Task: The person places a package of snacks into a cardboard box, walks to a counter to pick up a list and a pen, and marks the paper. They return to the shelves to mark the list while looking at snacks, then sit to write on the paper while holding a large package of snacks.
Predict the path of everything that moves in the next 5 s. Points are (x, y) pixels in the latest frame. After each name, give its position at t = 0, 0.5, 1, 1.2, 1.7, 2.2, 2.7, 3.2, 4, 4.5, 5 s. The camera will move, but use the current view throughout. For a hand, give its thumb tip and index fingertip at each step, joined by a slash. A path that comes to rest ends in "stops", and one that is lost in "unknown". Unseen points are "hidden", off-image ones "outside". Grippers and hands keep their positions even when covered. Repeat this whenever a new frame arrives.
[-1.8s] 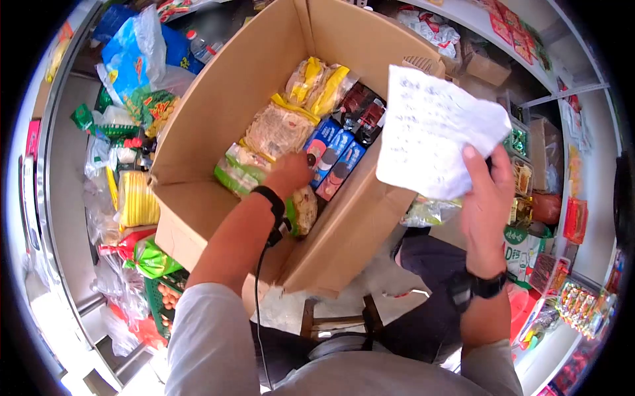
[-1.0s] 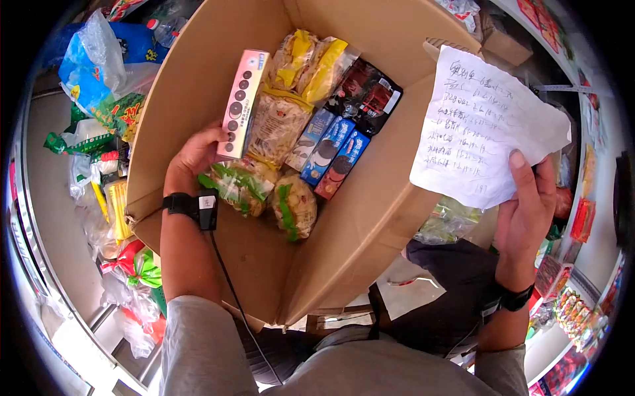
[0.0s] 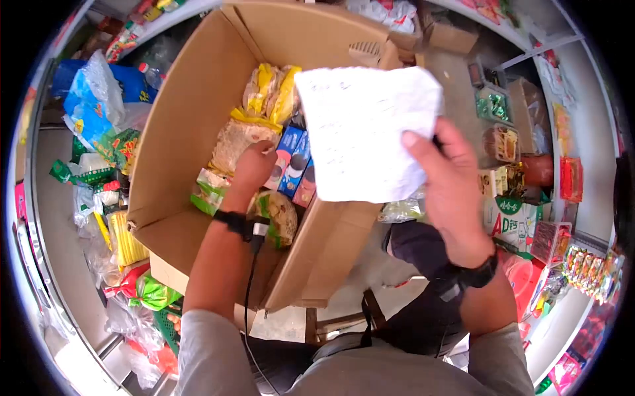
handwritten white paper list: (365, 134) (249, 326) (209, 288) (214, 292) (214, 308) (213, 309) (214, 305) (214, 306) (219, 294) (220, 287) (221, 286)
black pen: hidden hidden (218, 358) (178, 336) (194, 323) (194, 321) (196, 323) (194, 324) (245, 249) (251, 243) (252, 238)
left hand: (276, 152)/(271, 148) (206, 337)/(218, 298) (179, 292)/(185, 263) (183, 291)/(186, 262) (186, 304)/(182, 270) (186, 305)/(181, 270) (188, 303)/(178, 262) (185, 304)/(176, 259) (194, 302)/(191, 262) (188, 289)/(197, 264) (195, 294)/(202, 268)
right hand: (408, 135)/(406, 131) (277, 319)/(275, 305) (206, 368)/(181, 324) (176, 343)/(163, 324) (189, 325)/(179, 318) (189, 322)/(177, 316) (189, 322)/(177, 318) (187, 324)/(176, 319) (212, 255)/(206, 236) (216, 247)/(211, 229) (219, 243)/(213, 226)

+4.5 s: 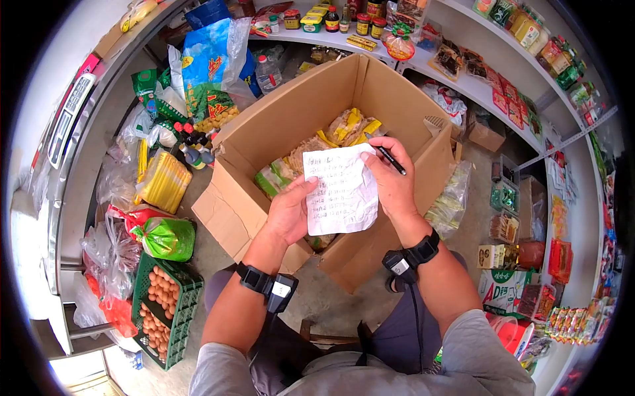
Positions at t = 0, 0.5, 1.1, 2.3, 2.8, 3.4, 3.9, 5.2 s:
handwritten white paper list: (340, 189) (341, 188) (341, 187) (334, 179) (338, 175) (341, 173) (340, 173) (337, 177)
right hand: (363, 157)/(370, 145) (364, 157)/(370, 145) (374, 147)/(373, 144) (360, 156)/(362, 164) (365, 153)/(365, 159) (367, 151)/(369, 158) (367, 152)/(368, 158) (361, 155)/(365, 163)

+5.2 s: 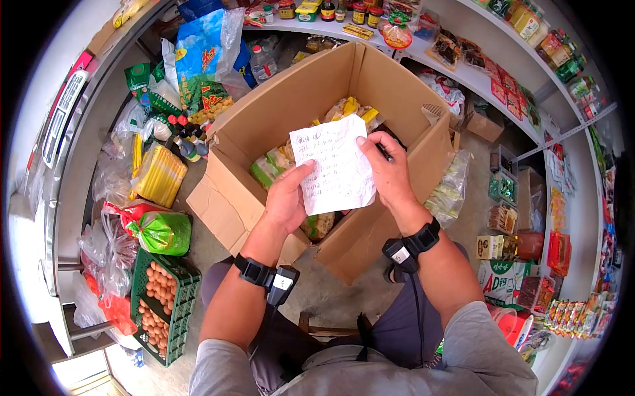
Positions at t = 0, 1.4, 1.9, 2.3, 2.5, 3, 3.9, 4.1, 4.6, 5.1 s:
right hand: (359, 141)/(362, 150) (358, 142)/(361, 149) (359, 142)/(362, 149) (359, 142)/(362, 149) (359, 142)/(362, 150) (359, 141)/(362, 149) (362, 139)/(362, 148) (372, 134)/(365, 141) (361, 140)/(360, 146) (362, 140)/(361, 145)

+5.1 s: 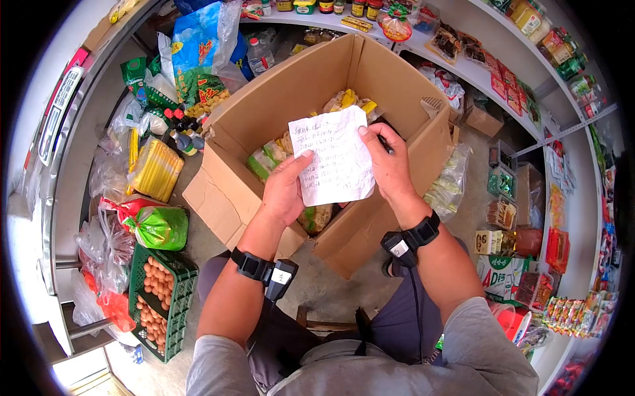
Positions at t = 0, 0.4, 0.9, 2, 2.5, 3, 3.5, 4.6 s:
handwritten white paper list: (332, 156) (332, 156) (335, 153) (340, 148) (341, 148) (342, 146) (341, 145) (332, 140)
left hand: (309, 152)/(323, 148) (309, 153)/(323, 148) (317, 159)/(327, 154) (318, 159)/(329, 158) (318, 159)/(329, 159) (319, 159)/(329, 160) (318, 158)/(328, 162) (313, 154)/(322, 157)
right hand: (361, 131)/(360, 137) (361, 131)/(360, 138) (365, 129)/(363, 136) (373, 124)/(371, 131) (374, 123)/(372, 133) (374, 122)/(372, 133) (372, 123)/(372, 133) (358, 135)/(360, 140)

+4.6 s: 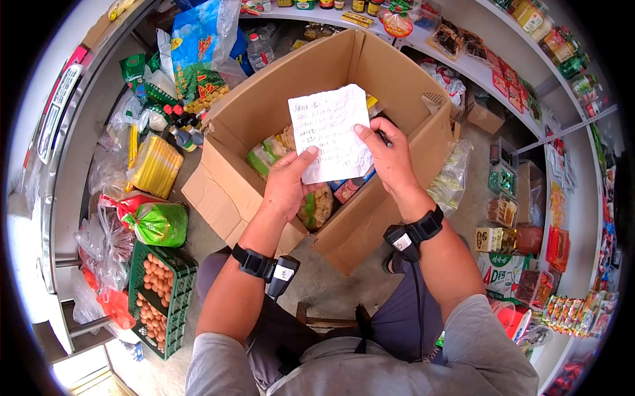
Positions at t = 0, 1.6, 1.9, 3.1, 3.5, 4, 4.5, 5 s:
handwritten white paper list: (331, 135) (331, 134) (331, 134) (343, 123) (343, 123) (344, 122) (343, 122) (385, 105)
black pen: (383, 137) (383, 137) (383, 136) (395, 132) (395, 132) (395, 131) (395, 131) (433, 127)
left hand: (312, 149)/(322, 152) (314, 149)/(322, 152) (314, 149)/(321, 152) (320, 157)/(327, 159) (319, 156)/(325, 158) (318, 156)/(326, 157) (318, 156)/(325, 157) (239, 136)/(248, 130)
right hand: (358, 129)/(360, 135) (358, 128)/(360, 134) (358, 127)/(360, 135) (371, 120)/(373, 129) (371, 119)/(374, 128) (372, 118)/(373, 127) (374, 117)/(374, 125) (415, 108)/(414, 113)

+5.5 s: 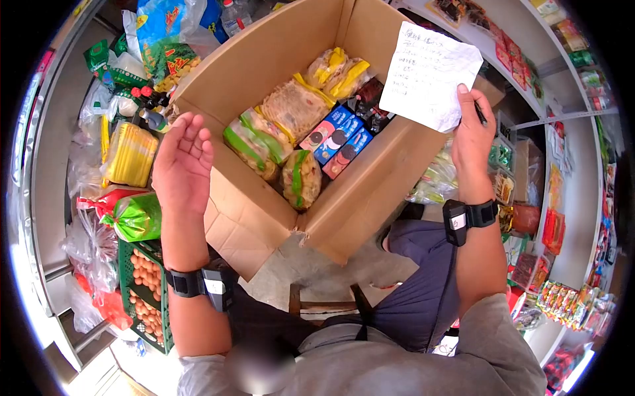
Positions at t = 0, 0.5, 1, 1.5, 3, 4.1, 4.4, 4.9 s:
handwritten white paper list: (430, 77) (438, 72) (426, 72) (419, 71) (359, 92) (350, 92) (360, 88) (383, 88)
black pen: (479, 113) (481, 104) (473, 103) (468, 100) (423, 108) (419, 108) (425, 105) (426, 119)
left hand: (176, 128)/(188, 115) (186, 113)/(196, 102) (191, 111)/(204, 100) (192, 111)/(206, 100) (330, 134)/(337, 132) (324, 126)/(330, 127) (307, 119)/(315, 117) (262, 104)/(273, 100)
right hand: (463, 86)/(459, 92) (467, 82)/(463, 87) (457, 79)/(453, 84) (449, 78)/(447, 82) (399, 89)/(397, 99) (390, 92)/(390, 103) (401, 86)/(399, 92) (414, 99)/(415, 101)

